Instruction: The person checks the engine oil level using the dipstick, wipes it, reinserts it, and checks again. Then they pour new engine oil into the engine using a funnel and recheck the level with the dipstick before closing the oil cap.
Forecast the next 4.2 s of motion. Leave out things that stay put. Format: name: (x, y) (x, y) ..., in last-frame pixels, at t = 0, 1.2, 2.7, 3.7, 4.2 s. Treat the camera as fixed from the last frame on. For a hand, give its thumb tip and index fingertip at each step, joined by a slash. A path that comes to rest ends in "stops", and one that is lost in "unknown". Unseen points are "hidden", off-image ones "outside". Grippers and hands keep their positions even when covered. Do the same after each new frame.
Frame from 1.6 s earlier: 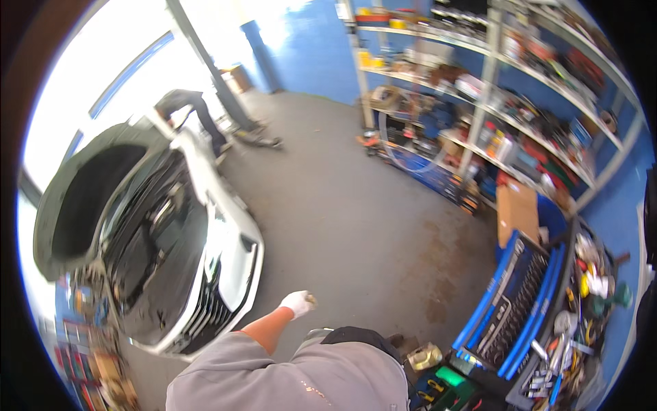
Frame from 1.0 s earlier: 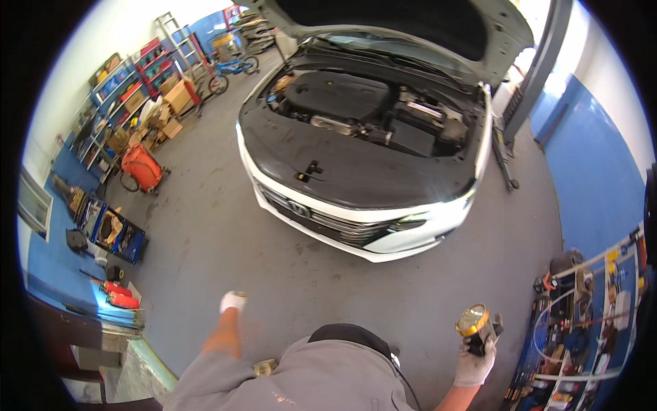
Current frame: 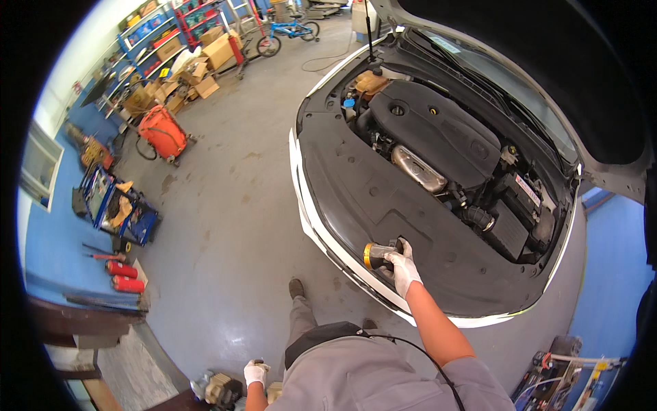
black flashlight with yellow rim: (381, 256) (381, 186) stops
crumpled oil-stained rag: (261, 365) (235, 212) (243, 199) (334, 123) (335, 126)
left hand: (260, 365)/(261, 362) (232, 214)/(238, 213) (240, 199)/(245, 200) (335, 124)/(334, 121) (335, 127)/(333, 124)
right hand: (387, 256)/(399, 239) (375, 189)/(404, 174) (444, 132)/(448, 135) (446, 118)/(453, 131) (442, 111)/(450, 123)

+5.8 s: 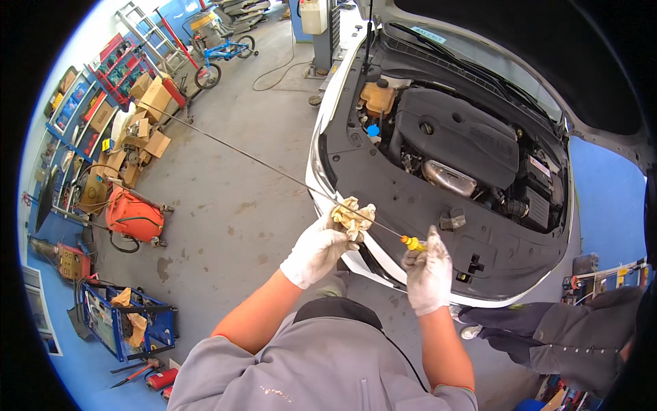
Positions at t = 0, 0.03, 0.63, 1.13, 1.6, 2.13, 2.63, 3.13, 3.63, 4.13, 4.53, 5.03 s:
oil dipstick with yellow handle: (282, 174) (279, 177) (213, 200) (198, 195) (249, 180) (254, 192) (274, 225) (282, 253) (279, 284) (347, 309) (399, 303) (405, 271)
crumpled oil-stained rag: (353, 217) (351, 222) (294, 272) (273, 272) (300, 271) (247, 211) (181, 176) (180, 173) (189, 179) (254, 177) (302, 162) (304, 117)
left hand: (345, 240)/(356, 204) (344, 244)/(355, 209) (298, 284)/(305, 265) (279, 283)/(288, 276) (304, 278)/(310, 279) (248, 209)/(260, 211) (176, 170)/(190, 167) (169, 168)/(186, 166) (178, 173)/(192, 169) (241, 163)/(254, 163) (292, 146)/(303, 146) (301, 105)/(308, 110)
right hand: (437, 232)/(428, 231) (431, 236)/(422, 235) (334, 273)/(329, 272) (310, 282)/(305, 293) (335, 288)/(326, 288) (382, 319)/(373, 317) (415, 332)/(412, 343) (441, 357)/(436, 362) (440, 404)/outside outside (478, 396)/(473, 406) (511, 393)/(507, 394)

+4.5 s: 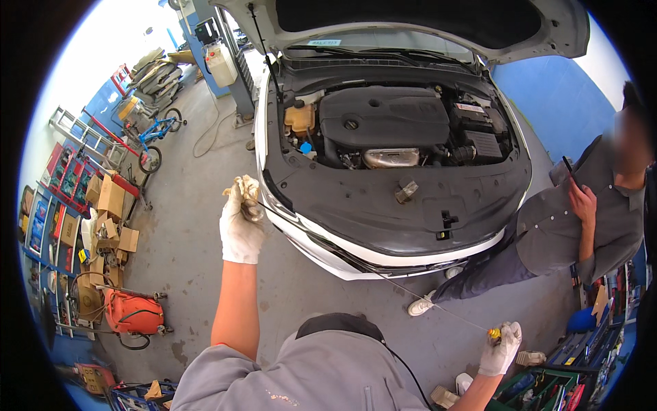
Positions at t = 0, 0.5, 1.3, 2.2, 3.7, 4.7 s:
oil dipstick with yellow handle: (370, 269) (381, 251) (417, 191) (421, 175) (418, 112) (405, 77)
crumpled oil-stained rag: (245, 192) (239, 159) (394, 141) (403, 126) (396, 103) (373, 96)
left hand: (233, 183)/(241, 180) (233, 151)/(240, 152) (395, 142)/(407, 142) (405, 127)/(410, 131) (393, 96)/(399, 101) (369, 95)/(375, 95)
right hand: (505, 325)/(507, 338) (539, 308)/(535, 311) (516, 284)/(511, 288) (512, 254)/(511, 255) (494, 141)/(498, 140) (466, 53)/(466, 49)

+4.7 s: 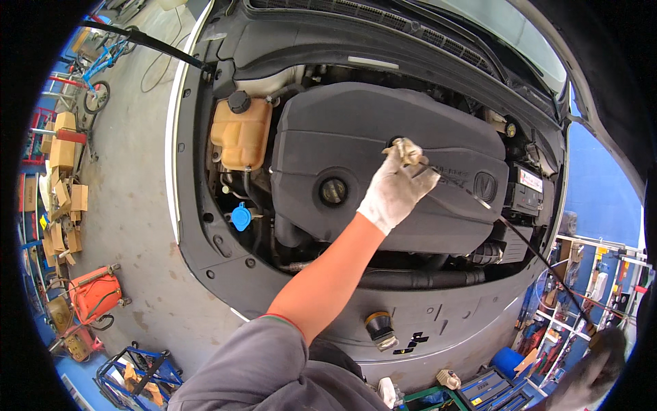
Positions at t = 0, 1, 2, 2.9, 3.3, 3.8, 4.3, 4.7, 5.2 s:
oil dipstick with yellow handle: (505, 222) (400, 149) hidden hidden (466, 118) (623, 189) (489, 305) outside outside
crumpled oil-stained rag: (407, 153) (347, 159) (348, 161) (346, 161) (347, 160) (336, 193) (317, 383) outside outside
left hand: (398, 146)/(411, 152) (349, 165)/(340, 165) (349, 168)/(341, 164) (347, 166)/(339, 164) (349, 166)/(339, 163) (340, 200)/(336, 200) (320, 398)/(331, 366) outside outside
right hand: (602, 346)/(610, 340) (403, 153)/(407, 141) (405, 151)/(404, 153) (398, 157)/(395, 159) (477, 127)/(486, 131) (648, 206)/(644, 199) unknown

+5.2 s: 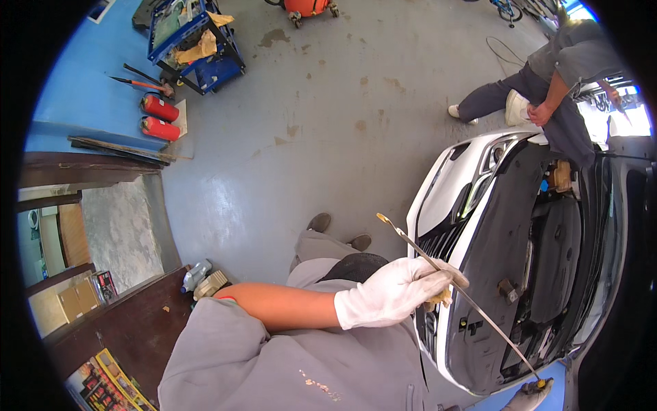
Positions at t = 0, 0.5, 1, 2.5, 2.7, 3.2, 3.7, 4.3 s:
oil dipstick with yellow handle: (462, 293) (419, 330) (401, 337) (397, 343) (396, 340) (407, 342) (433, 335) (457, 327)
crumpled oil-stained rag: (438, 296) (376, 305) (369, 313) (389, 335) (397, 336) (432, 336) (472, 337) (513, 310)
left hand: (447, 278)/(460, 285) (385, 287)/(400, 297) (383, 298)/(399, 314) (400, 322)/(409, 332) (408, 324)/(417, 333) (438, 327)/(439, 334) (477, 326)/(474, 336) (517, 302)/(509, 312)
right hand: (551, 382)/(542, 386) outside outside outside outside outside outside outside

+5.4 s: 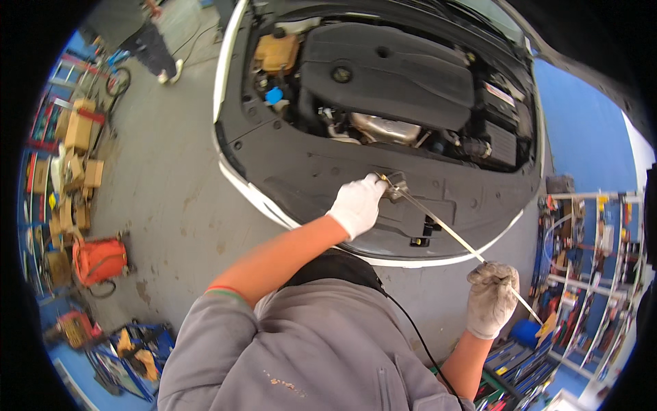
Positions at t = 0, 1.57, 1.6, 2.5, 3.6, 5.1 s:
black flashlight with yellow rim: (395, 186) (490, 377) (490, 379) (487, 366) (403, 200) (434, 236)
oil dipstick with yellow handle: (467, 247) outside outside outside (453, 385) (458, 351)
crumpled oil-stained rag: hidden (506, 388) (506, 390) hidden hidden (434, 273)
left hand: (373, 200)/(382, 187) (489, 393)/(521, 370) (488, 395)/(520, 372) (468, 379)/(510, 350) (396, 208)/(401, 184) (438, 266)/(436, 272)
right hand: (507, 285)/(497, 273) outside outside outside (453, 407)/(452, 395) (467, 371)/(459, 358)

